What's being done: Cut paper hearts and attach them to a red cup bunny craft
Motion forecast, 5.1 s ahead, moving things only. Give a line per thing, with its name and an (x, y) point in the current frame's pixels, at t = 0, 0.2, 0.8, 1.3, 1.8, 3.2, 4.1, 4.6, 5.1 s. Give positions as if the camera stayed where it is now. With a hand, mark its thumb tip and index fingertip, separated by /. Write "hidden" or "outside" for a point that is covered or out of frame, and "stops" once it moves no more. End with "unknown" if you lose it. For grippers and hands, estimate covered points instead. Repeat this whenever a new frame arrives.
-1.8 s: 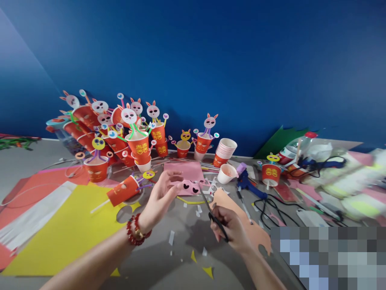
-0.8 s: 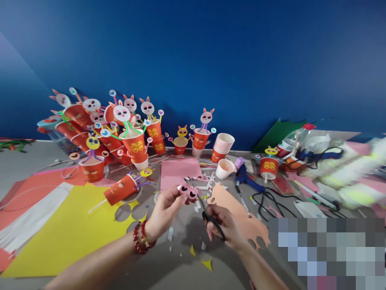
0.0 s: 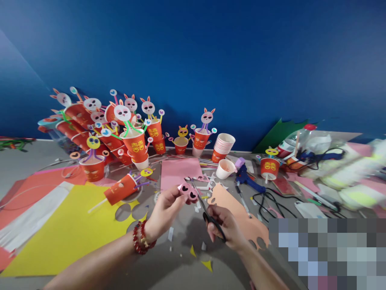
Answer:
left hand: (190, 193)/(194, 200) (190, 192)/(193, 201) (188, 190)/(191, 199) (188, 190)/(189, 199) (187, 189)/(186, 199) (184, 189)/(184, 198) (184, 188)/(186, 197) stops

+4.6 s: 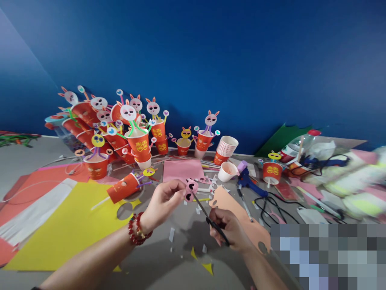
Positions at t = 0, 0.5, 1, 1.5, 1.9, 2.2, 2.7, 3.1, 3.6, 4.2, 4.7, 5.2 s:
pink paper piece with black heart drawing: (191, 190) (190, 191) (194, 188) (194, 188) (195, 190) (197, 192) (199, 195) stops
left hand: (187, 188)/(189, 198) (188, 189)/(190, 198) (188, 190)/(192, 199) (191, 196)/(193, 206) (189, 197)/(191, 206) (190, 201)/(193, 211) (194, 204)/(195, 214) (193, 202)/(193, 213) (193, 201)/(191, 211) (193, 200)/(191, 212) (192, 199)/(189, 210) (190, 198)/(190, 208)

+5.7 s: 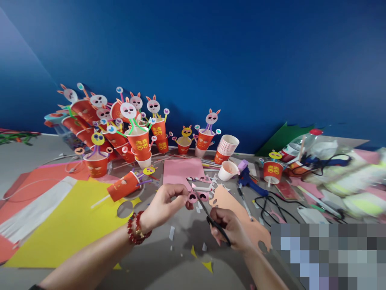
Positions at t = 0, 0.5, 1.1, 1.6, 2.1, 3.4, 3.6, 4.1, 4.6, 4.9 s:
pink paper piece with black heart drawing: (198, 197) (198, 196) (199, 194) (200, 197) (199, 197) (194, 197) (194, 197) (192, 197) (191, 195) (190, 194)
left hand: (188, 197)/(188, 207) (189, 195)/(188, 205) (193, 196)/(196, 210) (193, 199)/(195, 212) (193, 197)/(194, 212) (192, 195)/(192, 209) (192, 195)/(192, 209) (191, 195)/(191, 207) stops

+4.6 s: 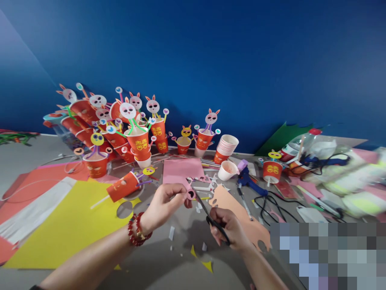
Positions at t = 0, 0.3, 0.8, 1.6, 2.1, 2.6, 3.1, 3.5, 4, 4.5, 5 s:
black-handled scissors: (210, 217) (210, 217) (210, 217) (213, 209) (217, 201) (222, 197) (229, 193) (234, 198) (232, 197) (219, 201) (221, 198)
pink paper piece with black heart drawing: (191, 195) (190, 194) (190, 193) (206, 225) (206, 225) (208, 228) (215, 204) (214, 197) (216, 203) (210, 212) (212, 213)
round pink cutout with black heart: hidden hidden hidden (191, 193) (186, 216) stops
left hand: (189, 193)/(190, 205) (189, 193)/(190, 205) (188, 192)/(190, 205) (186, 194)/(188, 203) (183, 214)/(180, 218) (202, 225)/(210, 223) (208, 215)/(209, 220) (205, 191)/(205, 196) (211, 202)/(206, 204) (207, 207)/(202, 210) (205, 211)/(204, 213)
right hand: (209, 230)/(216, 227) (208, 229)/(216, 226) (208, 230)/(217, 226) (216, 218)/(217, 221) (208, 204)/(214, 206) (215, 200)/(221, 206) (221, 197)/(225, 204) (220, 203)/(222, 197) (214, 206)/(221, 201) (210, 217)/(215, 207) (215, 214)/(217, 203)

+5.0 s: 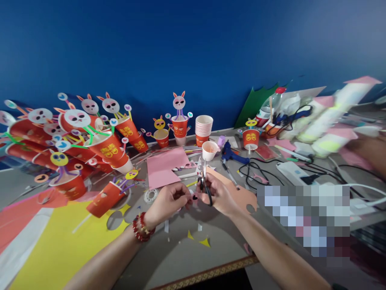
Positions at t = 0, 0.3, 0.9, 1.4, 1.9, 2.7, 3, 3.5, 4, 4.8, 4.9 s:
black-handled scissors: (203, 180) (203, 182) (203, 184) (199, 188) (194, 197) stops
pink paper piece with black heart drawing: (195, 197) (195, 199) (194, 198) (171, 174) (176, 178) (177, 181) stops
left hand: (190, 197)/(190, 200) (188, 198)/(190, 201) (188, 200)/(189, 204) (169, 174)/(170, 181) (174, 180)/(173, 186) (176, 182)/(178, 190) (176, 182)/(178, 189) (176, 182)/(177, 190) (176, 181)/(177, 189) (174, 181)/(174, 187) (174, 181)/(174, 187)
right hand: (200, 197)/(201, 186) (197, 199)/(200, 189) (196, 199)/(200, 189) (194, 200)/(202, 198) (197, 206)/(198, 205) (194, 204)/(198, 204) (193, 204)/(199, 203) (194, 203)/(199, 203) (194, 203)/(200, 203) stops

